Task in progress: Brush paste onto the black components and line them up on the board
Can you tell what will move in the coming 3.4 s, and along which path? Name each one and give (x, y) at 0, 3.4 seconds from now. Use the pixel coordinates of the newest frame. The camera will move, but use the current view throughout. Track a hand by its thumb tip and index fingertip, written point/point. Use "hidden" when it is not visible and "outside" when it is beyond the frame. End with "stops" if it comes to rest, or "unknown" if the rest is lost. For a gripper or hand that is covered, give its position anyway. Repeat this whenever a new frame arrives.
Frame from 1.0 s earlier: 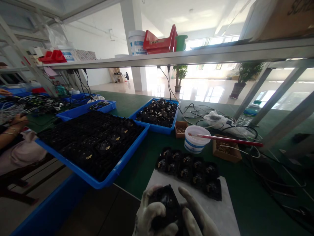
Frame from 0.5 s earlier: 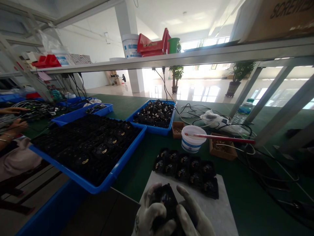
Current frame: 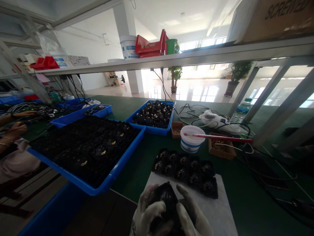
black plastic component: (166, 203) (173, 213)
left hand: (163, 215)/(160, 207) outside/(168, 183)

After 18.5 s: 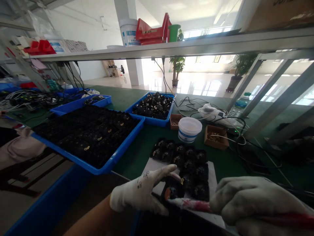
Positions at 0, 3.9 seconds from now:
black plastic component: (173, 193) (173, 174)
left hand: (168, 219)/(174, 164) (151, 185)/(150, 159)

